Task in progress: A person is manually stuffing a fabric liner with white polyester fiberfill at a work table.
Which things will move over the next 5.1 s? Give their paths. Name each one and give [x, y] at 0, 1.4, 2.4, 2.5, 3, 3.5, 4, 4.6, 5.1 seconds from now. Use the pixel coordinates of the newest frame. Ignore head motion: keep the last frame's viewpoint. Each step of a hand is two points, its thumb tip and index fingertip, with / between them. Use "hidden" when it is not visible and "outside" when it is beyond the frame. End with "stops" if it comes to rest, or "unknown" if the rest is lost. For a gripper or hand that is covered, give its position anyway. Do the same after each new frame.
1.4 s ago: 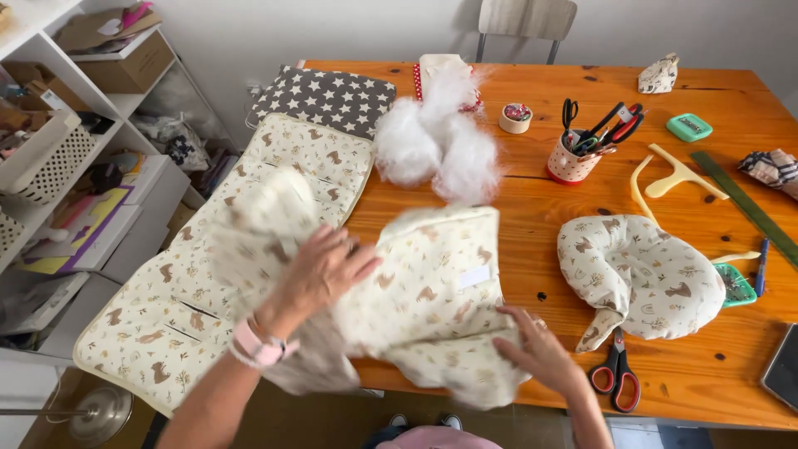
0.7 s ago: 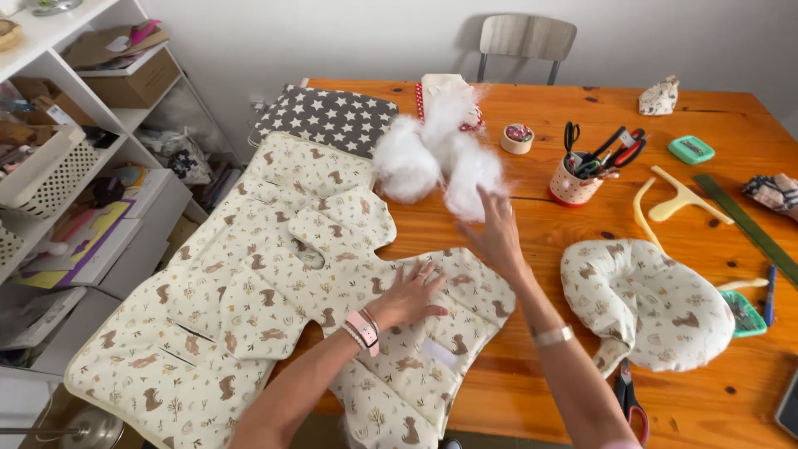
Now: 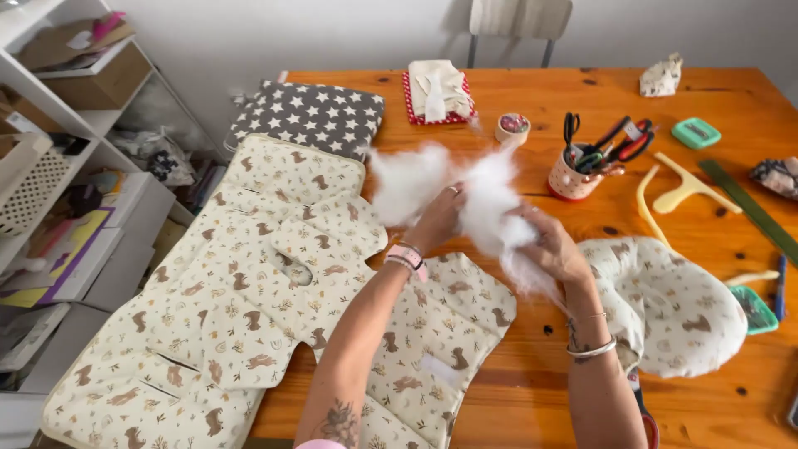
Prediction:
shaped cream printed fabric liner: [355, 306] [375, 335] [378, 345] [377, 350] [386, 351] [383, 341] [382, 349] [374, 346] [375, 351]
white fiberfill clump: [496, 215] [477, 283] [491, 303] [491, 302] [501, 315] [511, 322] [507, 327] [497, 320] [494, 321]
white fiberfill clump: [430, 175] [459, 187] stops
left hand: [462, 216]/[478, 189] [464, 323]/[460, 316] [460, 325]/[462, 293] [474, 325]/[472, 296] [474, 332]/[455, 327] [469, 326]/[457, 306] [468, 324]/[441, 301] [454, 307]/[464, 275] [453, 323]/[452, 306]
right hand: [507, 248]/[499, 216] [467, 329]/[480, 273] [506, 296]/[485, 260] [509, 303]/[493, 287] [505, 324]/[498, 296] [510, 297]/[512, 296] [490, 285]/[487, 286] [484, 283]/[480, 279] [479, 282]/[484, 284]

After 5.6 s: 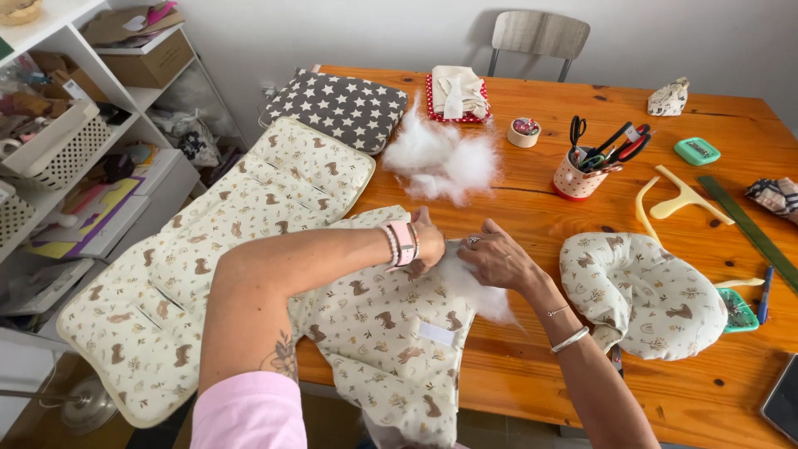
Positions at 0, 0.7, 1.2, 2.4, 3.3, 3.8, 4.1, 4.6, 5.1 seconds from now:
shaped cream printed fabric liner: [374, 314] [384, 311] [393, 317] [402, 324] [406, 323] [408, 324] stops
white fiberfill clump: [480, 289] [488, 277] [487, 289] [493, 238] hidden hidden hidden hidden hidden
left hand: [417, 271]/[425, 257] [426, 277]/[455, 260] [457, 289]/[472, 269] [472, 271]/[444, 255] [474, 295]/[468, 264] [477, 290]/[460, 267] [468, 297]/[453, 273] [457, 294]/[465, 272] [457, 289]/[462, 259]
right hand: [470, 264]/[471, 261] [483, 255]/[481, 251] [480, 263]/[480, 257] [489, 264]/[480, 247] [519, 322]/[505, 293] [531, 318]/[509, 290] [514, 307]/[504, 284] [504, 302]/[498, 281] [480, 295]/[476, 270]

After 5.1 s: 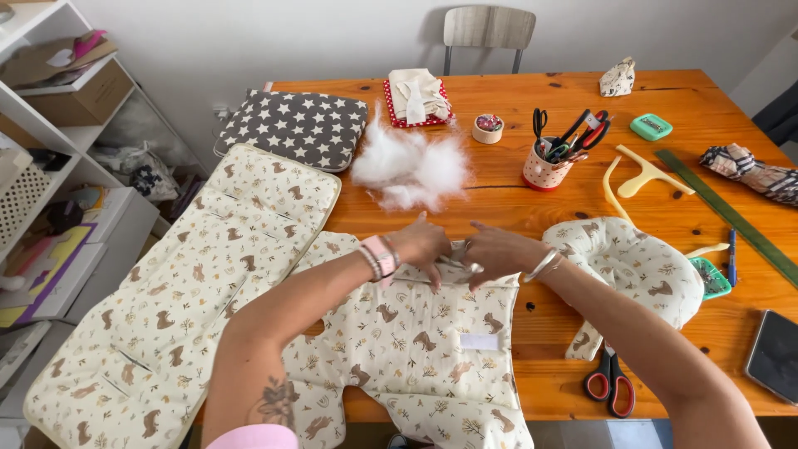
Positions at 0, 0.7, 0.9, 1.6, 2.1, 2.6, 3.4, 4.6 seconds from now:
shaped cream printed fabric liner: [399, 339] [395, 344] [395, 344] [411, 345] [405, 345] [410, 349] [412, 356] [408, 356]
white fiberfill clump: [438, 171] [432, 163] [419, 197] [459, 233] [449, 248] [463, 266] [465, 255] hidden
white fiberfill clump: [385, 156] [378, 150] [371, 168] [382, 167] stops
left hand: [442, 293]/[443, 261] [401, 202]/[407, 158] [386, 203]/[403, 164] [469, 270]/[460, 278] [461, 322]/[464, 278] [455, 304]/[461, 267] [488, 295]/[479, 269] [471, 306]/[457, 298]
right hand: [466, 296]/[458, 272] [411, 213]/[413, 173] [429, 221]/[422, 204] [479, 248]/[468, 222] [462, 287]/[460, 281] [492, 292]/[482, 287] [477, 276]/[500, 282] [472, 302]/[487, 283]

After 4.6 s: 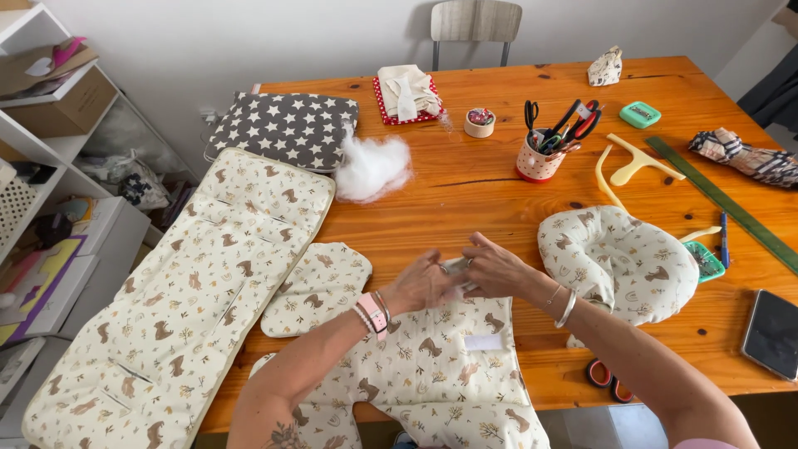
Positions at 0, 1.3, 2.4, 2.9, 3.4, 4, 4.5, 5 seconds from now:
shaped cream printed fabric liner: [405, 352] [403, 355] [413, 355] [407, 351] [401, 349] [399, 346] [398, 346] [417, 320]
left hand: [466, 300]/[452, 292] [476, 268]/[479, 283] [468, 307]/[461, 288] [459, 285]/[446, 280] [446, 281]/[432, 255] [442, 286]/[439, 264] [439, 267]/[440, 260] [448, 218]/[435, 212]
right hand: [467, 296]/[480, 276] [465, 303]/[470, 258] [468, 249]/[457, 248] [474, 245]/[467, 237] [447, 278]/[435, 252] [447, 285]/[439, 258] [449, 263]/[467, 256] [447, 211]/[443, 205]

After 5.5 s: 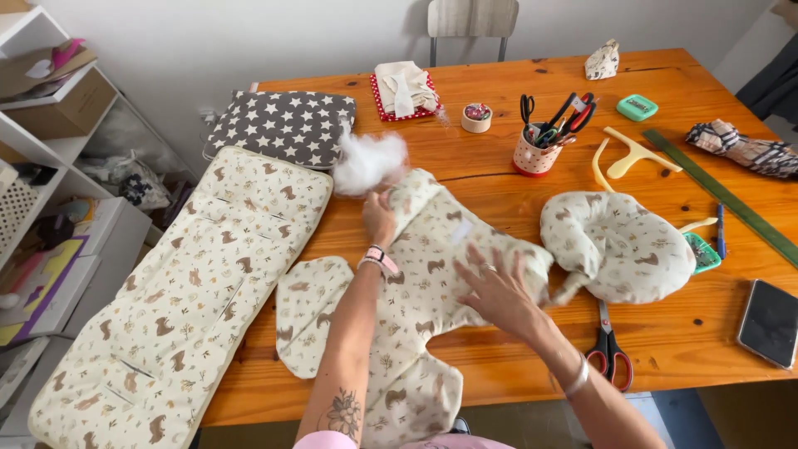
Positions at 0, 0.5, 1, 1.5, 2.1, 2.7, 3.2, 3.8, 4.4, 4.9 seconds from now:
shaped cream printed fabric liner: [411, 287] [432, 261] [432, 283] [430, 268] [434, 247] [434, 247] [427, 251] [391, 247] [395, 251] [395, 254]
white fiberfill clump: [368, 160] [368, 160] [368, 160] [368, 160] [415, 143] [492, 157] [506, 175] [582, 259] [581, 311] [455, 313]
left hand: [383, 191]/[382, 201] [386, 209]/[352, 195] [458, 197]/[468, 196] [449, 188]/[449, 195] [415, 160]/[414, 138] [427, 134]/[428, 126] [462, 282]/[456, 240] [453, 316]/[437, 301] [474, 314]/[469, 316] [454, 311]/[430, 299]
right hand: [458, 300]/[456, 263] [470, 200]/[516, 187] [461, 218]/[466, 201] [447, 225]/[459, 217] [441, 183]/[467, 142] [509, 165]/[522, 146] [500, 200]/[518, 174] [579, 273]/[599, 266] [583, 332]/[545, 313] [451, 337]/[483, 307]

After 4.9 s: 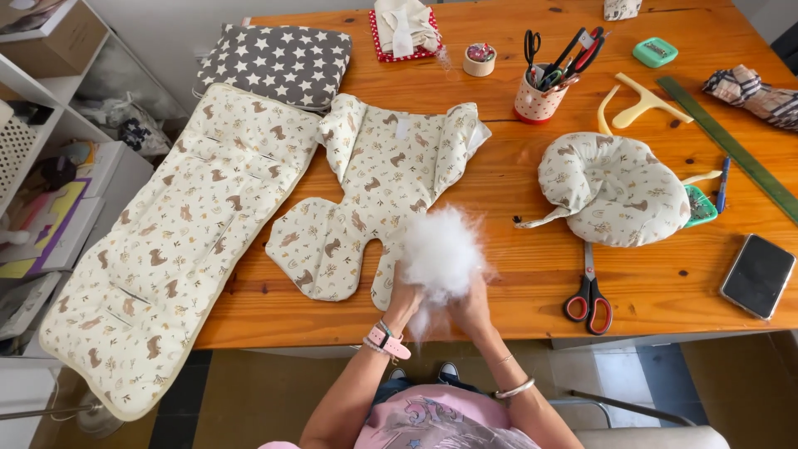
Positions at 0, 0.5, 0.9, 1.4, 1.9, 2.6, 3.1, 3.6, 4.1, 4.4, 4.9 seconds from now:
white fiberfill clump: [440, 256] [422, 254] [433, 264] [443, 266] [429, 238] [446, 229] [446, 218] [458, 237] [473, 237] [459, 240] [464, 231]
left hand: [439, 253]/[417, 243] [398, 259]/[399, 254] [429, 267]/[422, 257] [434, 264]/[425, 258] [419, 239]/[419, 231] [425, 243]/[422, 234] [448, 237]/[429, 229] [435, 212]/[452, 211] [441, 219]/[452, 211] [452, 219]/[450, 224] [458, 209]/[456, 212]
right hand: [439, 283]/[472, 254] [432, 273]/[447, 260] [428, 261]/[440, 257] [445, 287]/[450, 289] [435, 281]/[413, 262] [435, 263]/[440, 257] [422, 257]/[430, 240] [424, 279]/[432, 268] [429, 276]/[447, 260] [414, 279]/[441, 266] [424, 275]/[444, 264]

